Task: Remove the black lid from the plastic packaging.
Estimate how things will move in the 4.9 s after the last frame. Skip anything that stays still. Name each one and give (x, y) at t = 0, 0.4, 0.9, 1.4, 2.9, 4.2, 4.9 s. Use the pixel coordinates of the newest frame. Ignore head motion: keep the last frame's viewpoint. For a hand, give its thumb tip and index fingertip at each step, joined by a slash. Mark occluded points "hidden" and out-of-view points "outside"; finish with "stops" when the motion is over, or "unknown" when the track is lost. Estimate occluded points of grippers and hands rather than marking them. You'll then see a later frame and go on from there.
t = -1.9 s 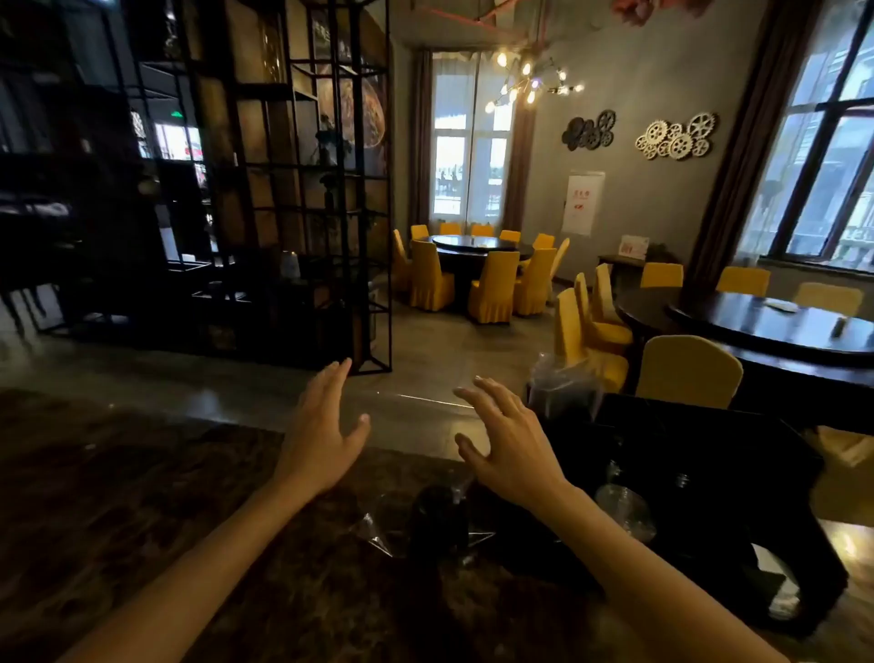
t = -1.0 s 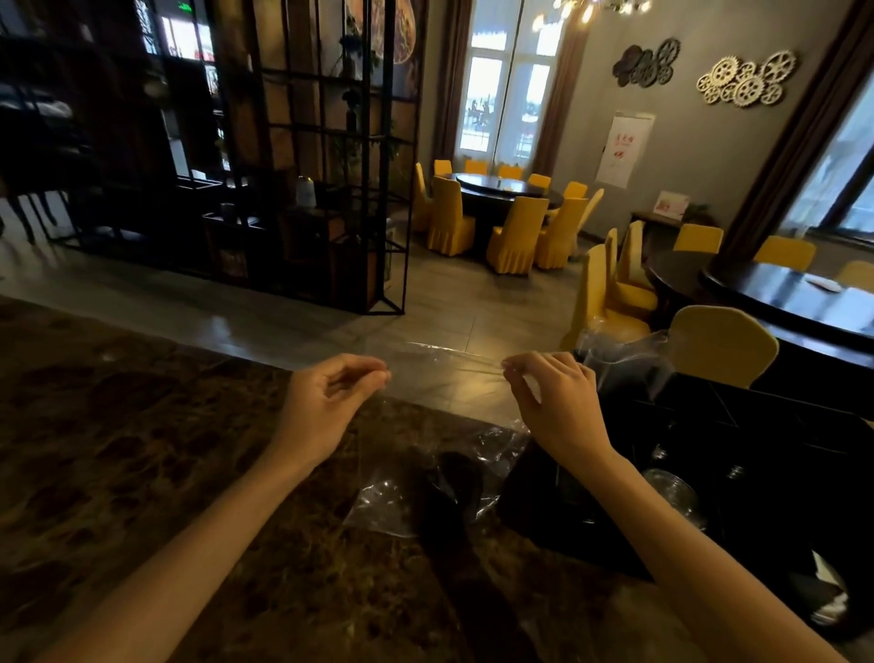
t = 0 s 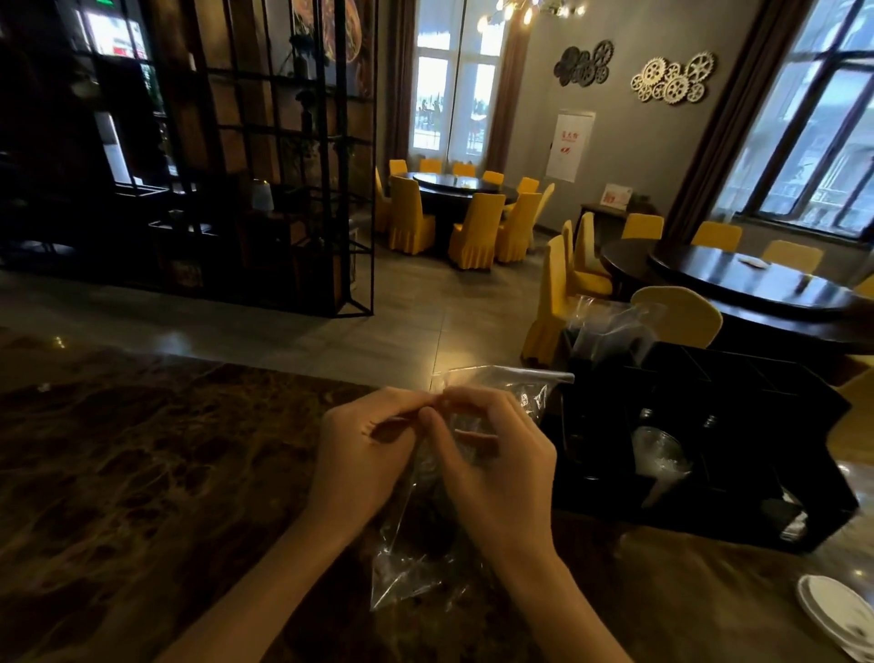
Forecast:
clear plastic bag: (434, 492) (414, 484) (401, 485) (401, 480) (397, 485) (417, 478) (434, 461)
left hand: (427, 416)/(437, 394) (415, 417)/(418, 395) (424, 397)/(436, 357) (405, 369)/(411, 359) (403, 381)/(413, 376) (397, 361)/(406, 349) (361, 354)/(379, 332)
right hand: (430, 418)/(442, 395) (436, 422)/(441, 399) (435, 398)/(448, 373) (426, 418)/(448, 391) (477, 399)/(481, 394) (534, 378)/(534, 369) (564, 352)/(560, 340)

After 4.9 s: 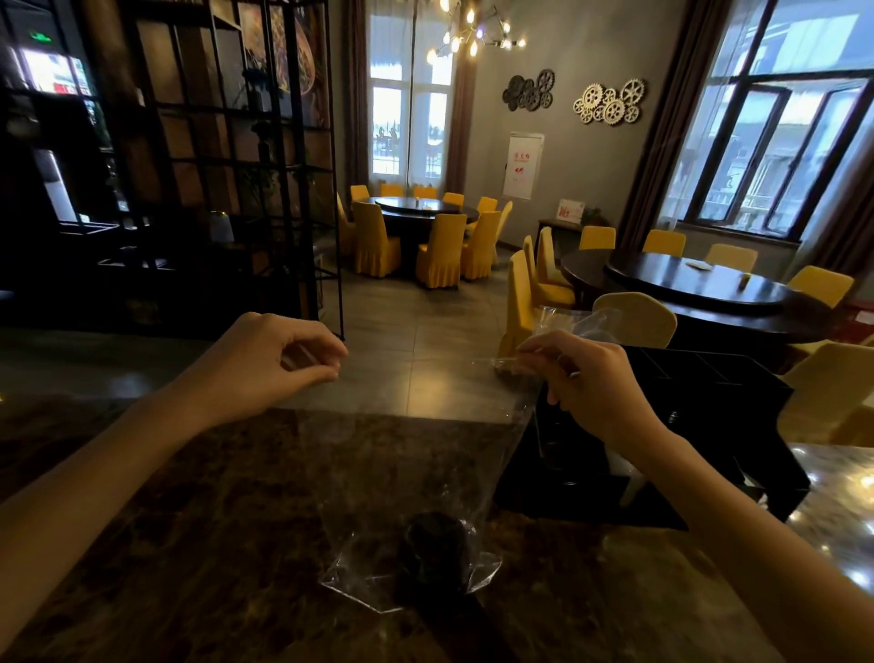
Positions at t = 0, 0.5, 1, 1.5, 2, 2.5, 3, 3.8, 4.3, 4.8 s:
clear plastic bag: (412, 481) (411, 483) (415, 492) (412, 497) (413, 493) (406, 496) (406, 492) (408, 519) (413, 531) (418, 528)
left hand: (332, 379)/(348, 356) (334, 374)/(340, 359) (331, 370)/(348, 391) (374, 369)/(338, 397) (356, 379)/(350, 374) (343, 385)/(344, 351) (389, 352)/(402, 347) (389, 476)/(410, 433) (382, 533)/(420, 486) (380, 557)/(421, 489)
right hand: (530, 362)/(525, 351) (527, 392)/(516, 376) (488, 387)/(469, 359) (480, 397)/(469, 361) (488, 402)/(481, 373) (505, 429)/(493, 423) (494, 400)/(457, 360) (473, 477)/(439, 411) (474, 522)/(418, 490) (472, 550)/(417, 505)

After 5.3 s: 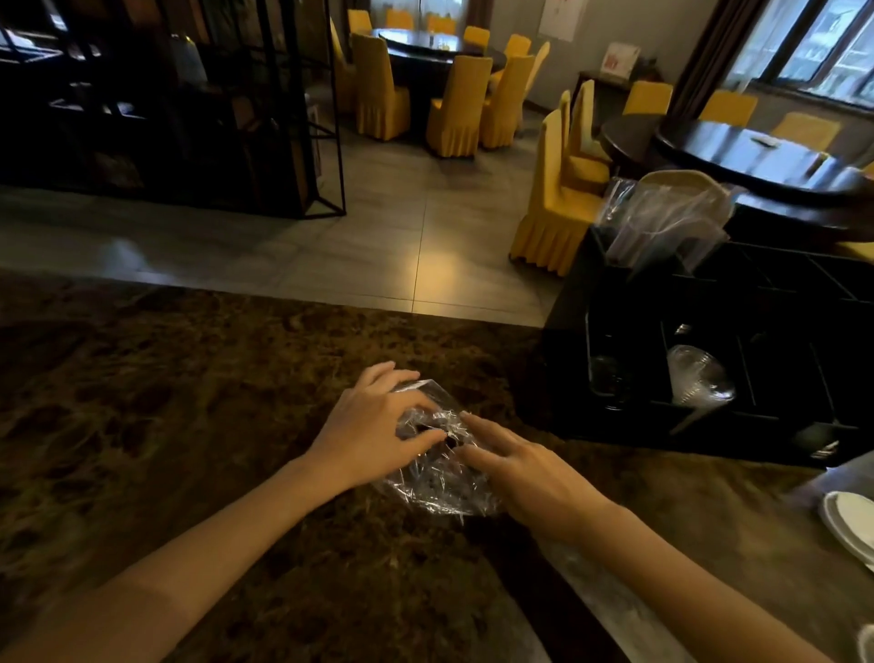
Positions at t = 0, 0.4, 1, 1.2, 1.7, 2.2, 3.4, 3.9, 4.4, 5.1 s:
clear plastic bag: (434, 458) (443, 462) (431, 485) (433, 484) (423, 487) (429, 506) (421, 531) (449, 563) (484, 555) (517, 542)
stack of black lids: (440, 458) (440, 458) (440, 458) (440, 458) (440, 458) (440, 458) (454, 514) (500, 525) (519, 529) (541, 534)
left hand: (445, 434)/(440, 406) (425, 445)/(434, 454) (414, 460)/(425, 465) (414, 451)/(424, 440) (406, 499)/(435, 419) (415, 534)/(432, 437) (424, 501)/(439, 469) (461, 516)/(483, 476) (495, 547)/(519, 483) (511, 552)/(539, 480)
right hand: (478, 487)/(445, 447) (464, 445)/(450, 448) (446, 473)/(449, 470) (445, 476)/(438, 451) (436, 506)/(439, 414) (440, 512)/(451, 445) (428, 556)/(483, 507) (498, 565)/(520, 510) (492, 569)/(536, 498) (522, 570)/(565, 508)

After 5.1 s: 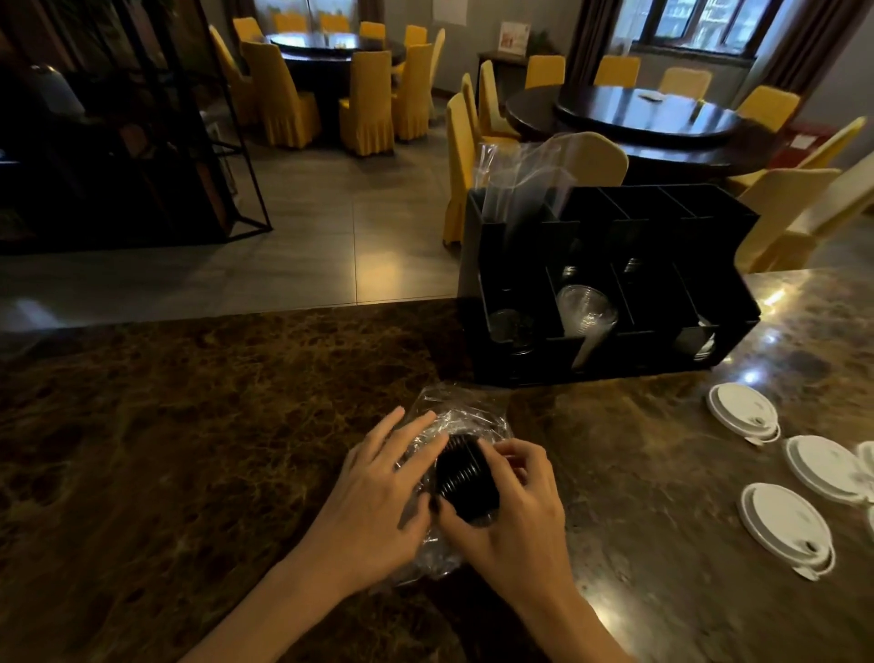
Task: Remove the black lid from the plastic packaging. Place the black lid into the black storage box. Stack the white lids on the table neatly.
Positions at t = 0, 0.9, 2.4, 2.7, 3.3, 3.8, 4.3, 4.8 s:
clear plastic bag: (440, 485) (370, 489) (322, 471) stops
stack of black lids: (467, 476) (392, 448) (552, 305) (543, 297) (521, 306) stops
left hand: (429, 492)/(446, 424) (339, 466)/(350, 400) (521, 332)/(514, 313) (515, 334)/(519, 333) (504, 350)/(505, 359) (515, 357)/(514, 352) (569, 350)/(553, 307) (681, 393)/(679, 353)
right hand: (442, 506)/(475, 444) (406, 462)/(430, 422) (556, 353)/(550, 289) (541, 342)/(535, 285) (528, 350)/(519, 306) (529, 358)/(517, 310) (573, 341)/(572, 285) (754, 346)/(762, 309)

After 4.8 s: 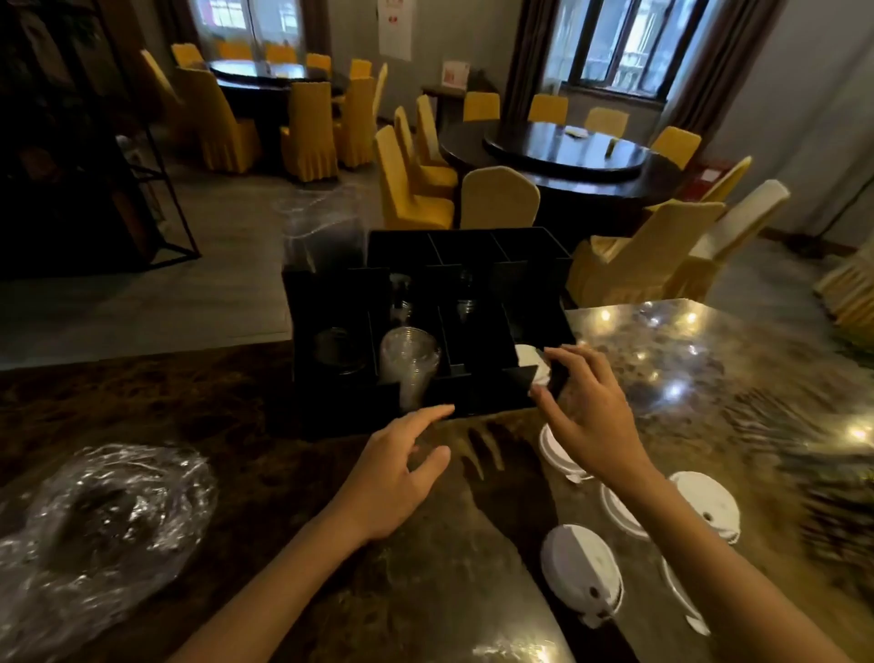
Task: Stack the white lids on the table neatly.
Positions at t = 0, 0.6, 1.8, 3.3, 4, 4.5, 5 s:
white cup lid: (561, 451) (569, 444) (591, 569) (647, 492) (637, 496) (659, 472) (725, 454)
left hand: (452, 445)/(459, 402) (548, 459)/(544, 413) (587, 603)/(575, 516) (665, 532)/(630, 454) (657, 533)/(621, 464) (643, 494)/(631, 448) (708, 443)/(694, 421)
right hand: (539, 391)/(550, 353) (567, 466)/(575, 409) (598, 610)/(593, 527) (660, 524)/(665, 462) (652, 530)/(638, 462) (650, 504)/(664, 436) (753, 468)/(751, 434)

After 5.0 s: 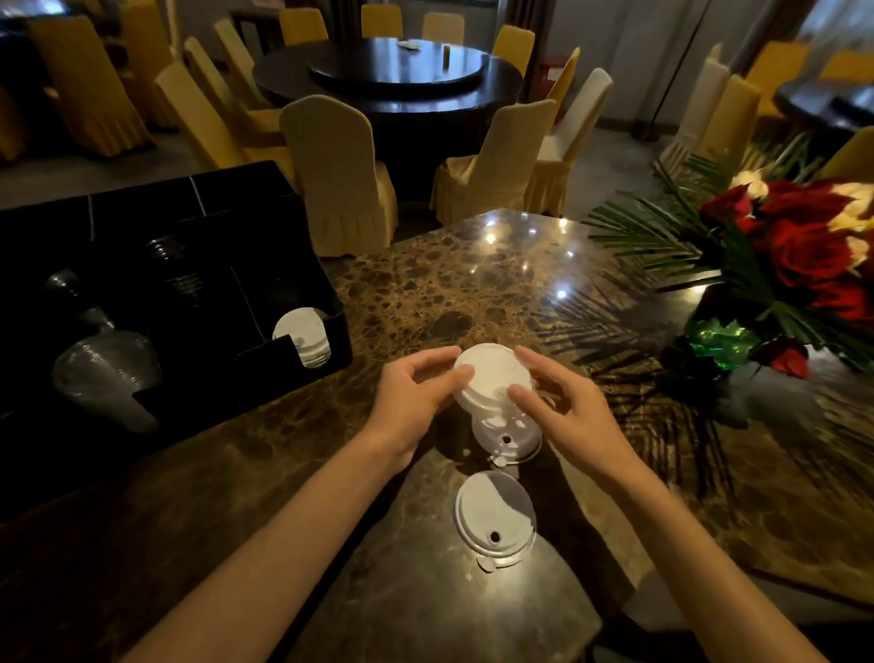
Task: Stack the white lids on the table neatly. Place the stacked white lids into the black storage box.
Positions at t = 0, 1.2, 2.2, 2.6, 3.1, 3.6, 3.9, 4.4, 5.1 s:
white cup lid: (492, 377) (510, 422) (495, 500) (498, 510) (491, 516) (426, 434) (373, 369) (319, 291) (283, 292)
left hand: (471, 372)/(462, 350) (495, 406)/(489, 388) (474, 495)/(472, 471) (479, 511)/(480, 482) (467, 517)/(464, 482) (381, 445)/(386, 423) (322, 397)/(334, 370) (272, 334)/(290, 312) (232, 372)/(292, 354)
right hand: (512, 385)/(515, 347) (530, 414)/(536, 401) (521, 500)/(527, 481) (523, 507)/(523, 486) (518, 506)/(517, 480) (438, 457)/(430, 423) (377, 420)/(376, 357) (333, 331)/(329, 297) (294, 310)/(290, 296)

